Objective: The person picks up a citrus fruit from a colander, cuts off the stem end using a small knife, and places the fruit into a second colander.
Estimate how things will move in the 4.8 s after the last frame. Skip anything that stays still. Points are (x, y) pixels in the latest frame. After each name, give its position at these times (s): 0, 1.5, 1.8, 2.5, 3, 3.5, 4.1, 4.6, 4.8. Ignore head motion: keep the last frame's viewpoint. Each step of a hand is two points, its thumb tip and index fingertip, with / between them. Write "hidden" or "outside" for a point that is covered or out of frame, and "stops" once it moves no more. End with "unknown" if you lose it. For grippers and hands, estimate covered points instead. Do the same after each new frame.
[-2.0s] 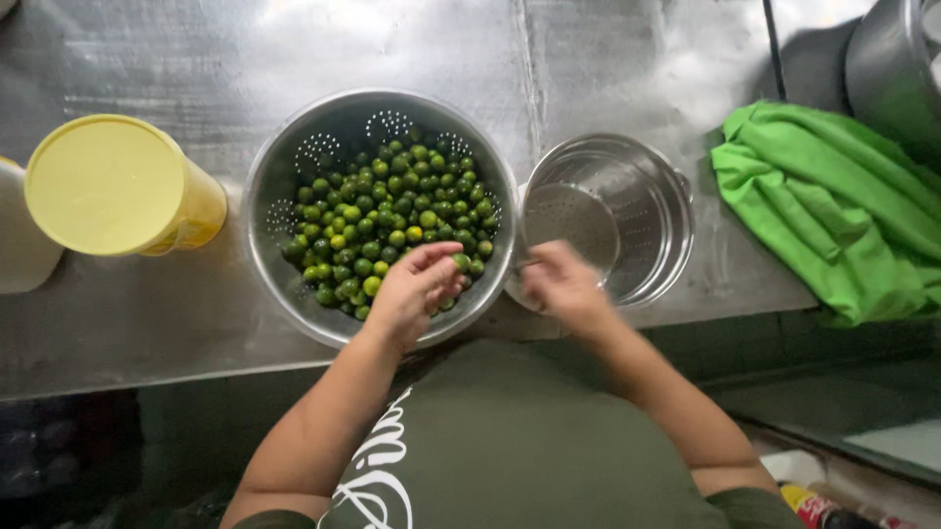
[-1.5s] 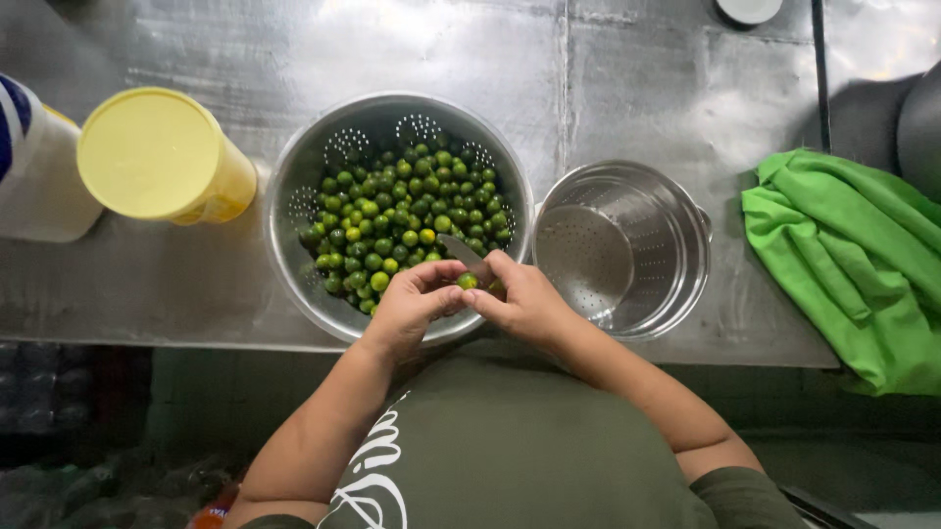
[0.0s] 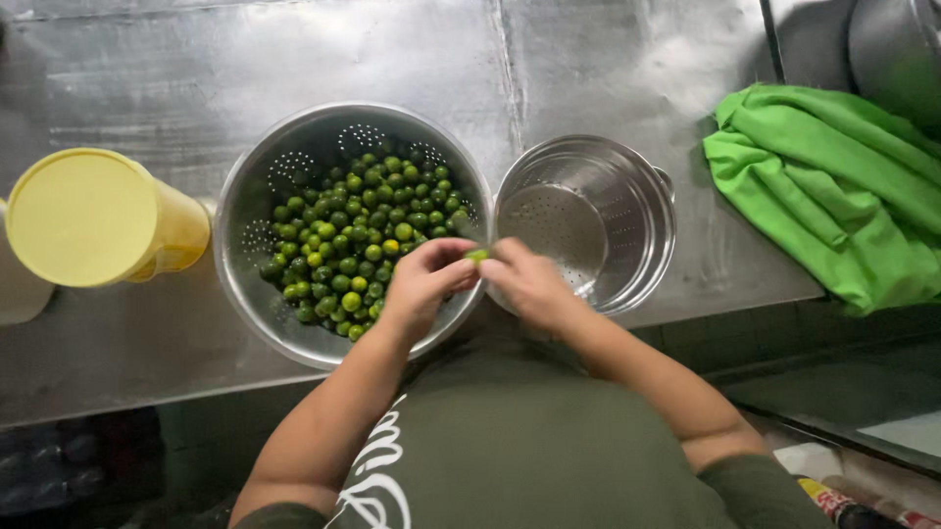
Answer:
small knife with yellow-green handle: (494, 259) (462, 274) (471, 279) (469, 282) (466, 276) (483, 263) (575, 253) (487, 268) (474, 264)
small green citrus fruit: (475, 257) (543, 268) stops
small green citrus fruit: hidden (442, 285) (453, 293) (449, 292) (450, 284) (472, 271) (562, 274) stops
small green citrus fruit: hidden hidden hidden hidden hidden hidden hidden (418, 256) (458, 278)
left hand: (470, 265)/(473, 249) (443, 298)/(445, 270) (447, 308)/(453, 281) (451, 307)/(457, 285) (449, 297)/(452, 276) (468, 286)/(472, 263) (449, 247)/(456, 229) (424, 263)/(422, 241) (457, 293)/(455, 265)
right hand: (489, 268)/(496, 273) (457, 296)/(464, 281) (461, 307)/(475, 286) (460, 304)/(477, 291) (461, 295)/(478, 293) (485, 275)/(496, 275) (580, 256)/(569, 275) (492, 278)/(489, 283) (470, 282)/(474, 272)

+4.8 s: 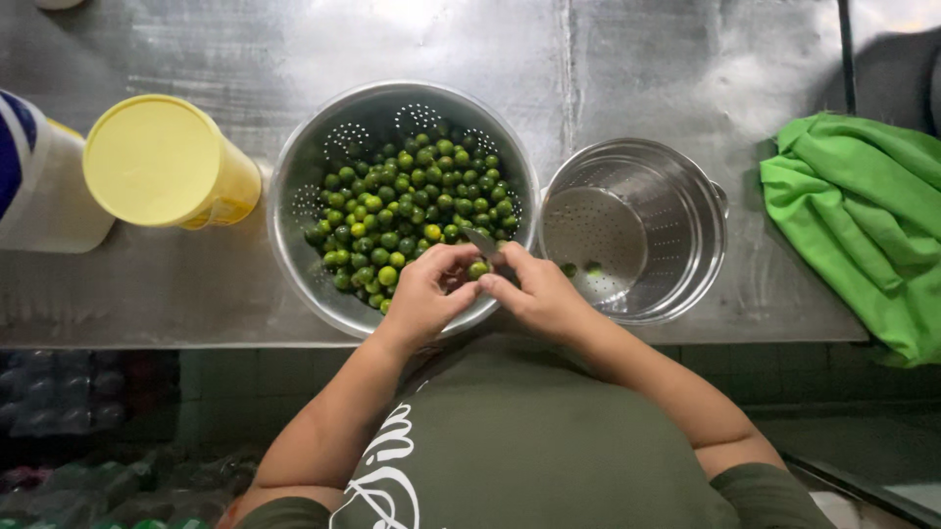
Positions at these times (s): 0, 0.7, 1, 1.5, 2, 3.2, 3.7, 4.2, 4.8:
small knife with yellow-green handle: (496, 257) (500, 278) (494, 287) (511, 269) (581, 303) (486, 261) (481, 267) (483, 272) (596, 227)
small green citrus fruit: (478, 270) (482, 290) (481, 293) (509, 270) (552, 250) hidden hidden hidden hidden
small yellow citrus fruit: (431, 231) (431, 231) (431, 231) (431, 231) (431, 231) (456, 263) (468, 281) (472, 278) (527, 257)
left hand: (475, 286)/(476, 257) (473, 306)/(477, 283) (472, 304)/(473, 285) (501, 289)/(506, 259) (555, 268)/(543, 239) (453, 277)/(454, 249) (462, 296)/(465, 272) (462, 291)/(462, 276) (524, 276)/(525, 248)
right hand: (490, 275)/(495, 265) (485, 302)/(504, 292) (482, 304)/(501, 304) (514, 285)/(521, 292) (571, 245)/(573, 289) (486, 286)/(494, 271) (469, 295)/(489, 276) (473, 287)/(490, 293) (573, 246)/(580, 246)

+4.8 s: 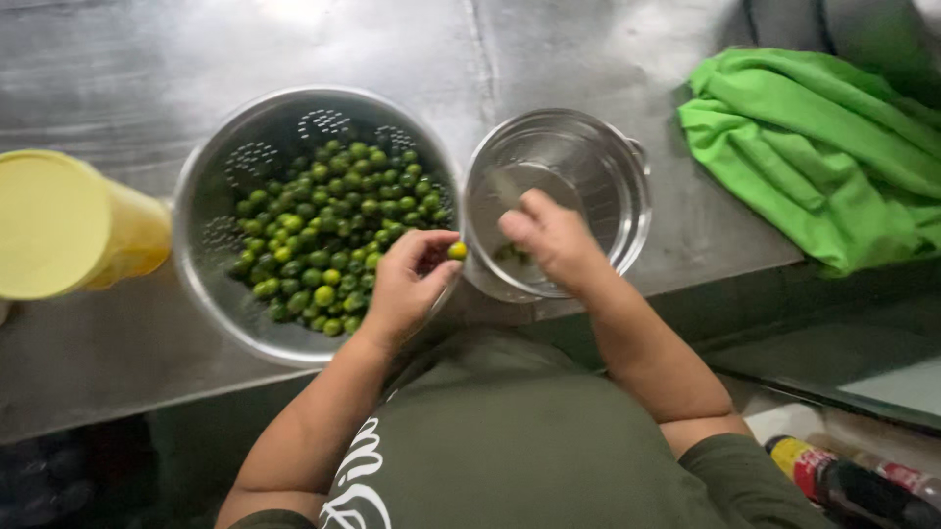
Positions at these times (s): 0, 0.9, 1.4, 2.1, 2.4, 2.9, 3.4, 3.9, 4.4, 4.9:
small knife with yellow-green handle: (520, 210) (475, 240) (425, 258) (425, 272) (423, 274) (440, 261) (572, 225) (528, 233) (426, 263) (427, 271)
small green citrus fruit: hidden hidden (399, 267) (409, 283) (410, 281) (426, 269) hidden hidden hidden hidden
left hand: (461, 270)/(457, 242) (378, 274)/(383, 259) (390, 269)/(389, 256) (403, 293)/(408, 272) (402, 289)/(407, 273) (422, 277)/(423, 258) (546, 259)/(547, 245) (384, 254)/(382, 231) (417, 291)/(415, 270) (415, 301)/(410, 280)
right hand: (500, 232)/(510, 231) (483, 248)/(471, 246) (422, 286)/(433, 268) (414, 298)/(434, 285) (414, 292)/(437, 293) (440, 273)/(458, 278) (551, 230)/(565, 233) (510, 247)/(522, 247) (419, 290)/(432, 269) (418, 295)/(440, 284)

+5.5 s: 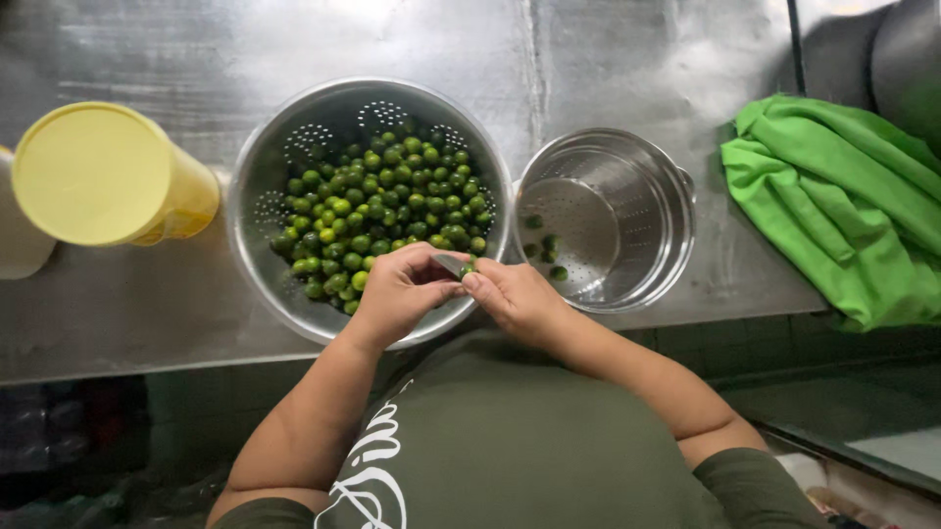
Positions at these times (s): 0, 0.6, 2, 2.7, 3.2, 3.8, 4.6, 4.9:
small knife with yellow-green handle: (469, 272) (598, 224) (463, 259) (456, 271) (478, 263) (617, 239) (484, 247) (440, 252)
small green citrus fruit: (466, 270) (560, 262) hidden hidden hidden hidden hidden hidden
small green citrus fruit: hidden hidden (445, 273) (447, 282) (466, 265) hidden hidden hidden
small green citrus fruit: hidden hidden hidden hidden hidden hidden (425, 248) (421, 268)
left hand: (464, 288)/(465, 264) (547, 255)/(551, 239) (430, 281)/(438, 259) (433, 288)/(439, 272) (452, 272)/(457, 253) (575, 259)/(588, 237) (424, 262)/(421, 236) (413, 281)/(419, 254)
right hand: (469, 278)/(479, 290) (585, 226)/(584, 232) (446, 286)/(465, 266) (445, 293)/(466, 289) (470, 278)/(488, 278) (632, 213)/(605, 232) (490, 245)/(477, 248) (433, 279)/(445, 260)

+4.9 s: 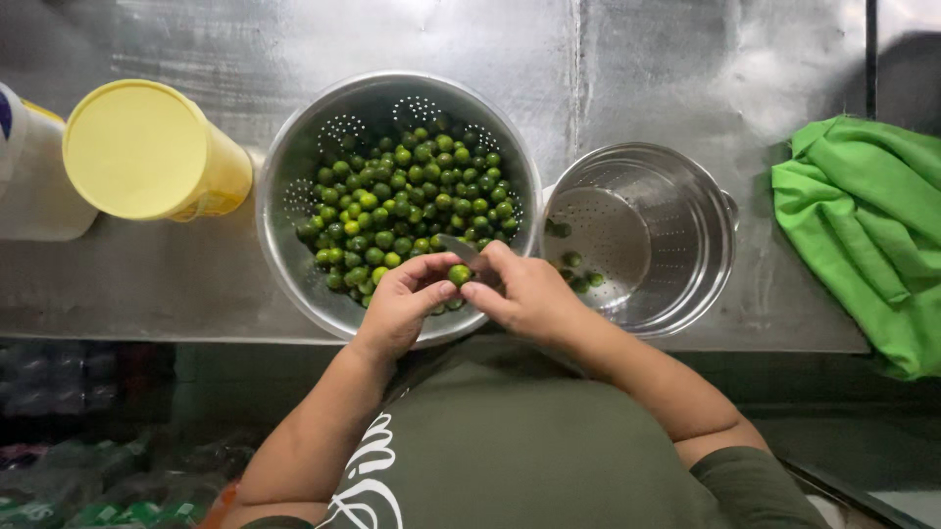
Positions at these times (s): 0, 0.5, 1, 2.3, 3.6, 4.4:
small knife with yellow-green handle: (479, 262) (481, 269) (479, 267) (625, 247) (486, 256) (481, 257)
left hand: (449, 286)/(457, 260) (458, 293)/(463, 270) (459, 288)/(465, 268) (481, 222)/(497, 201) (454, 271)/(461, 248) (459, 272)/(464, 254)
right hand: (470, 288)/(483, 270) (467, 289)/(484, 279) (469, 285)/(483, 292) (615, 245)/(612, 260) (471, 274)/(482, 265) (472, 272)/(488, 277)

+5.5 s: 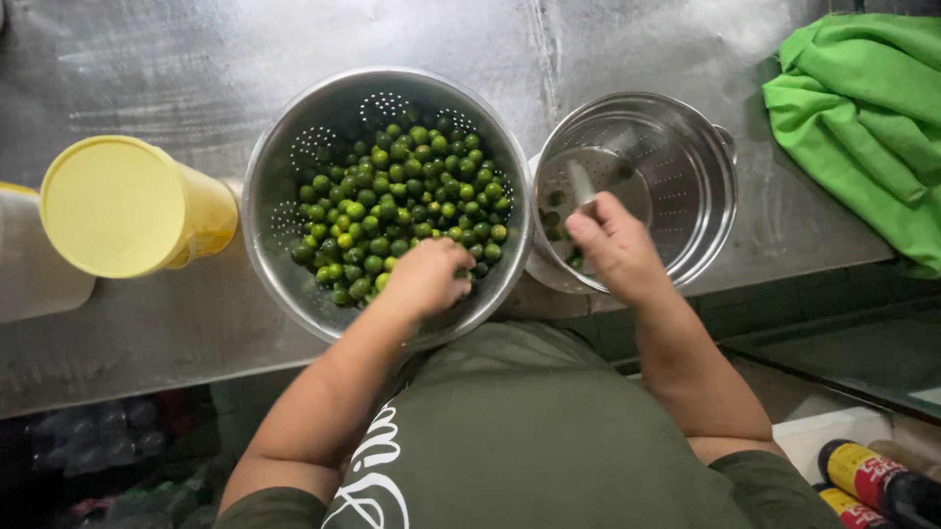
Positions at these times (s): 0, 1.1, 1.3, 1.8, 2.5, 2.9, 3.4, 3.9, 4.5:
small knife with yellow-green handle: (591, 210) (455, 261) (454, 262) (452, 266) (639, 201) (532, 231) (462, 255) (462, 262) (456, 268)
left hand: (467, 276)/(470, 260) (437, 287)/(440, 268) (434, 282)/(435, 262) (439, 278)/(446, 260) (559, 249)/(570, 206) (455, 282)/(440, 267) (444, 288)/(451, 259) stops
right hand: (576, 221)/(577, 226) (445, 286)/(465, 273) (443, 281)/(465, 275) (450, 279)/(459, 283) (621, 209)/(619, 216) (529, 248)/(531, 250) (455, 281)/(469, 268) (449, 291)/(477, 275) (449, 285)/(471, 285)

